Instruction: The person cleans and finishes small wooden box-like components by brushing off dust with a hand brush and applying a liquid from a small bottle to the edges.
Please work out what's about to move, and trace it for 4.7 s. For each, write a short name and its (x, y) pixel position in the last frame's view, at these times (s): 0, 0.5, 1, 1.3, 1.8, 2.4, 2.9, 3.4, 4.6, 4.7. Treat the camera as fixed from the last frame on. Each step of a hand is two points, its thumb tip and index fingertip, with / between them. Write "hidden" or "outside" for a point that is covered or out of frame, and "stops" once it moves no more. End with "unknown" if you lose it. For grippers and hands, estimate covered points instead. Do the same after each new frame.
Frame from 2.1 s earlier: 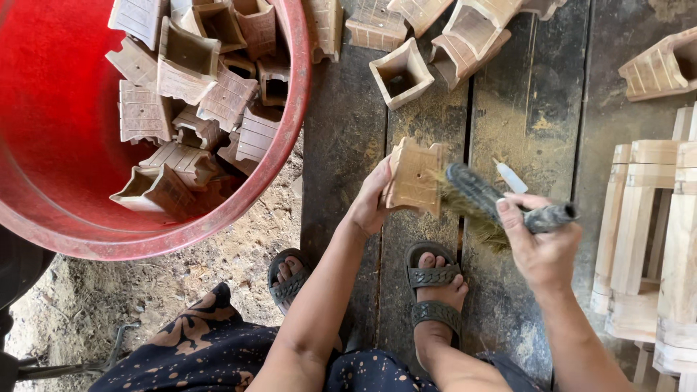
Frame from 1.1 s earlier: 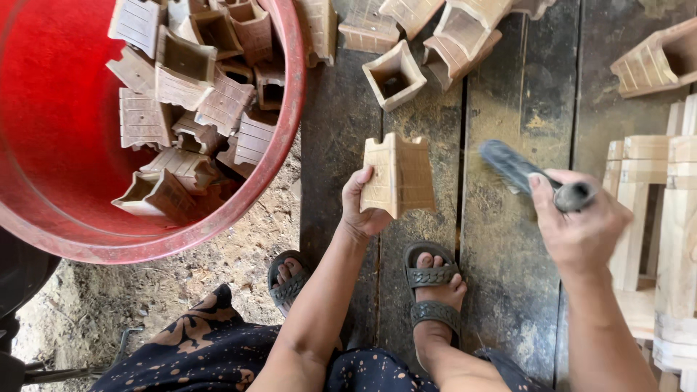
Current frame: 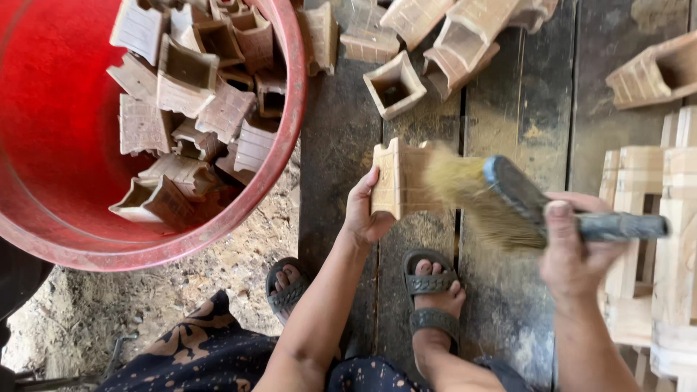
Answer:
small tapered wooden box: (405, 179) (403, 179) (401, 188) (399, 189) (407, 181) (402, 189) (398, 193) (398, 188) (470, 199) (485, 195)
hand brush with straw bristles: (523, 205) (509, 199) (556, 191) (518, 203) (505, 203) (495, 209) (520, 214) (528, 208) (516, 210) (529, 210)
left hand: (377, 170)/(397, 165) (374, 169)/(393, 160) (379, 186)/(402, 174) (375, 183)/(400, 173) (380, 174)/(403, 168) (382, 183)/(412, 173) (374, 187)/(404, 173) (372, 183)/(403, 170) (412, 185)/(426, 153) (370, 172)/(391, 130)
right hand: (543, 205)/(542, 204) (529, 195)/(527, 198) (573, 212)/(575, 207) (544, 202)/(535, 208) (529, 206)/(529, 202) (553, 200)/(557, 213) (545, 210)/(541, 207) (538, 214)/(539, 205) (475, 212)/(501, 210) (487, 213)/(506, 215)

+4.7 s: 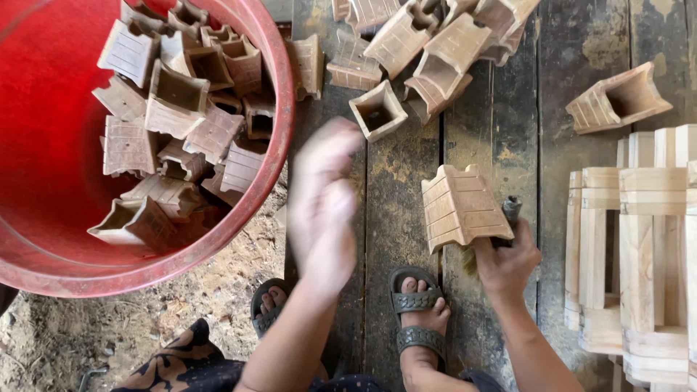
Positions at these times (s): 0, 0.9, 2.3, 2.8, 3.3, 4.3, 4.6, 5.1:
small tapered wooden box: (463, 208) (446, 218) (454, 214) (443, 205) (403, 191) (381, 175) (383, 186) (396, 192)
hand brush with straw bristles: (503, 221) (492, 226) (499, 226) (482, 216) (556, 200) (502, 197) (513, 195) (524, 193)
left hand: (357, 186)/(376, 148) (450, 329)/(445, 319) (457, 317)/(463, 296) (451, 243)/(407, 166) (389, 196)/(385, 162) (371, 187)/(385, 177) (374, 193)/(402, 180) (388, 213)/(366, 167)
right hand: (466, 225)/(483, 226) (455, 230)/(478, 238) (467, 223)/(483, 233) (461, 222)/(487, 222) (590, 214)/(598, 236) (522, 208)/(529, 219) (529, 204)/(537, 208) (553, 203)/(556, 212)

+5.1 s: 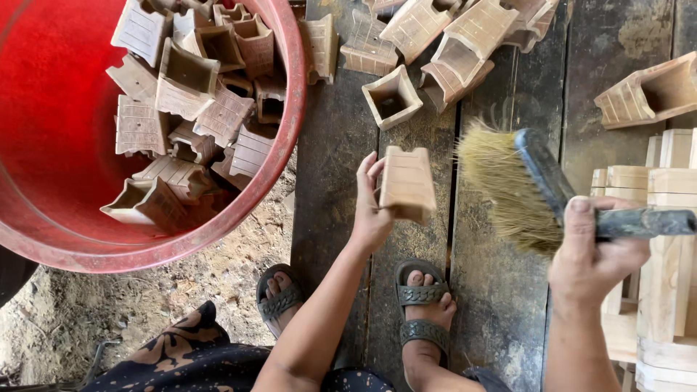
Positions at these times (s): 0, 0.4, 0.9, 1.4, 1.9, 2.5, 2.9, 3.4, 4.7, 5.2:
small tapered wooden box: (407, 184) (411, 181) (402, 208) (405, 201) (402, 167) (398, 178) (392, 173) (411, 199) (374, 171) (335, 166)
hand brush with straw bristles: (544, 191) (509, 207) (489, 216) (483, 193) (495, 189) (490, 197) (516, 199) (509, 210) (398, 271) (361, 256)
left hand: (398, 204)/(378, 156) (409, 205)/(379, 150) (372, 220)/(363, 192) (373, 184)/(390, 193) (404, 196)/(393, 165) (385, 192)/(385, 168) (403, 200)/(400, 195) (409, 226)/(387, 162) (402, 187)/(351, 159) (366, 182)/(311, 160)
right hand: (575, 202)/(578, 212) (553, 206)/(558, 221) (514, 213)/(523, 225) (506, 201)/(514, 206) (524, 200)/(532, 203) (521, 199)/(527, 207) (543, 197)/(550, 204) (542, 208)/(549, 214) (416, 251)/(434, 272) (431, 202)/(447, 177)

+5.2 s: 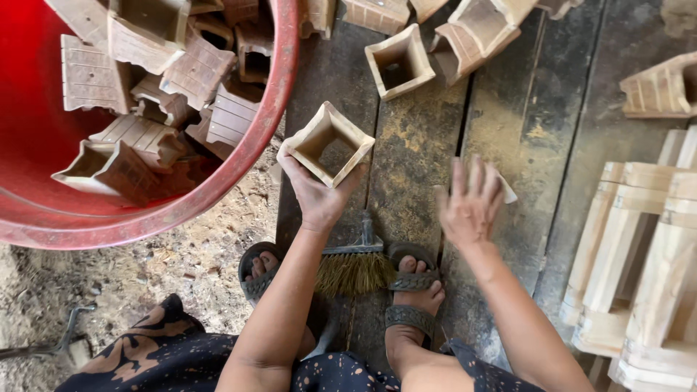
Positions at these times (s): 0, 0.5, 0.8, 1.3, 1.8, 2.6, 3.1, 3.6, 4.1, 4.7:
small tapered wooden box: (330, 145) (345, 150) (368, 155) (361, 157) (375, 154) (388, 159) (353, 152) (363, 151) (380, 154) (393, 155)
left hand: (365, 165)/(302, 136) (373, 169)/(316, 140) (388, 176)/(340, 145) (380, 172)/(333, 147) (394, 171)/(343, 150) (413, 180)/(369, 170) (372, 161)/(325, 150) (383, 161)/(331, 147) (405, 168)/(344, 147) (418, 170)/(361, 155)
right hand: (432, 187)/(452, 160) (416, 139)/(420, 111) (413, 153)/(403, 144) (413, 149)/(418, 139) (431, 166)/(431, 169) (442, 165)/(446, 156) (438, 164)/(445, 157) (426, 150)/(427, 153) (443, 162)/(444, 164) (443, 157)/(453, 152)

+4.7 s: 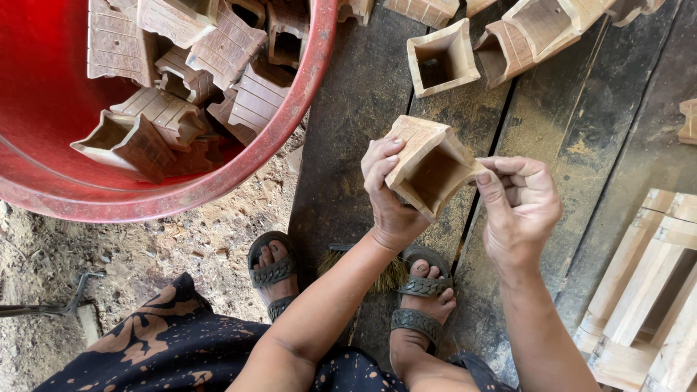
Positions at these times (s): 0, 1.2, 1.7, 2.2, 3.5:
small tapered wooden box: (431, 167) (431, 189) (392, 163) (415, 177) (454, 203)
left hand: (455, 185)/(397, 162) (440, 218)/(419, 159) (402, 188)/(372, 135) (421, 211)/(399, 143) (459, 228)/(456, 173)
right hand: (483, 173)/(495, 168) (456, 179)/(461, 162) (459, 162)/(463, 152) (468, 161)/(467, 164) (492, 176)/(510, 170)

